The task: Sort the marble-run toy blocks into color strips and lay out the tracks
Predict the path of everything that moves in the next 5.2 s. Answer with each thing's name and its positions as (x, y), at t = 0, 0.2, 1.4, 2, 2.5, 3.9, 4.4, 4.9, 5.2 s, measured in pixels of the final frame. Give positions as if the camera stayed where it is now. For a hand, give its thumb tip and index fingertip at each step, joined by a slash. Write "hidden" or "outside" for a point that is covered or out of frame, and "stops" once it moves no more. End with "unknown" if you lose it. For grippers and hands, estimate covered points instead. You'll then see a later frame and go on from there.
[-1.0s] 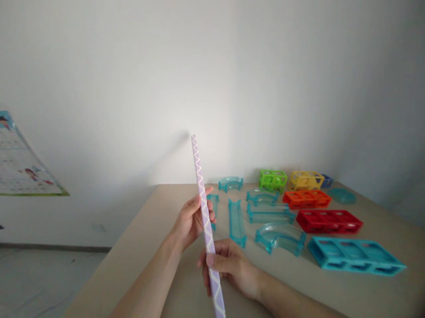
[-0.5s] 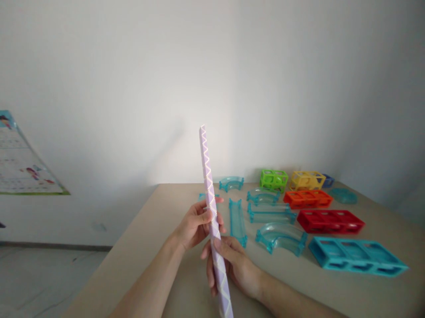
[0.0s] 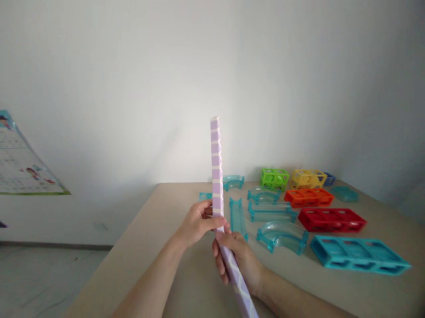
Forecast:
purple and white snake twist puzzle: (218, 216) (221, 215) (200, 202) (211, 208) (207, 209) (217, 235) (237, 228) (243, 223) (243, 226)
left hand: (227, 221)/(223, 214) (222, 218)/(229, 217) (215, 215)/(212, 207) (225, 228)/(221, 219) (203, 193)/(215, 195) (219, 221)/(236, 220) (225, 232)/(222, 245) (228, 227)/(225, 243) (227, 233)/(226, 248)
right hand: (217, 231)/(214, 254) (217, 234)/(212, 258) (224, 231)/(227, 240) (227, 229)/(232, 246) (221, 237)/(226, 247) (229, 228)/(229, 244) (229, 225)/(231, 245) (228, 222)/(233, 246) (229, 227)/(231, 249)

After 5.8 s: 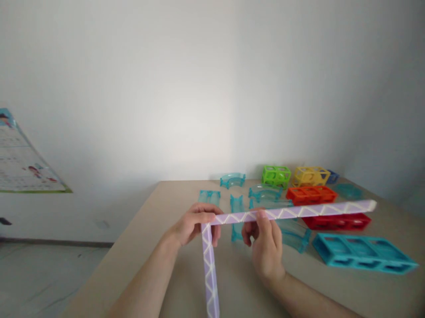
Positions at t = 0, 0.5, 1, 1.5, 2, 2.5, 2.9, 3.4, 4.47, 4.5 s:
purple and white snake twist puzzle: (258, 216) (271, 215) (275, 211) (259, 238) (242, 239) (238, 247) (230, 252) (217, 241) (212, 229) (212, 229)
left hand: (216, 217)/(224, 222) (223, 206)/(221, 227) (225, 205)/(224, 227) (224, 205)/(221, 227) (213, 198)/(211, 219) (217, 202)/(213, 223) (219, 201)/(211, 221) (211, 194)/(205, 213) (204, 191)/(206, 198) (204, 191)/(206, 198)
right hand: (259, 210)/(250, 228) (232, 213)/(229, 227) (232, 212)/(230, 221) (225, 225)/(224, 223) (232, 217)/(218, 242) (229, 222)/(223, 239) (222, 226)/(226, 245) (206, 247)/(214, 266) (210, 240)/(207, 252) (210, 240)/(207, 253)

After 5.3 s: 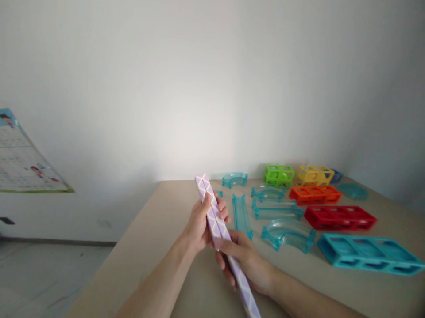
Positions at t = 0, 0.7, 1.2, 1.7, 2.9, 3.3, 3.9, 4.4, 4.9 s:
purple and white snake twist puzzle: (220, 231) (217, 236) (217, 234) (218, 231) (212, 231) (213, 227) (209, 220) (205, 217) (214, 222)
left hand: (210, 192)/(217, 196) (202, 188)/(213, 204) (223, 199)/(218, 206) (224, 203)/(219, 212) (202, 187)/(205, 202) (206, 187)/(205, 202) (210, 192)/(205, 201) (207, 190)/(206, 199) (218, 197)/(212, 206)
right hand: (216, 238)/(215, 251) (212, 244)/(219, 256) (216, 239)/(224, 261) (217, 239)/(221, 255) (220, 232)/(208, 260) (218, 230)/(210, 254) (216, 233)/(214, 259) unknown

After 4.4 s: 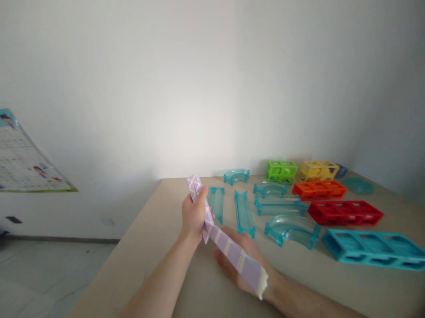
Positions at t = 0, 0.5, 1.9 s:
purple and white snake twist puzzle: (207, 215) (216, 219) (218, 213)
left hand: (209, 187)/(208, 197) (220, 194)/(214, 203) (224, 196)/(220, 204)

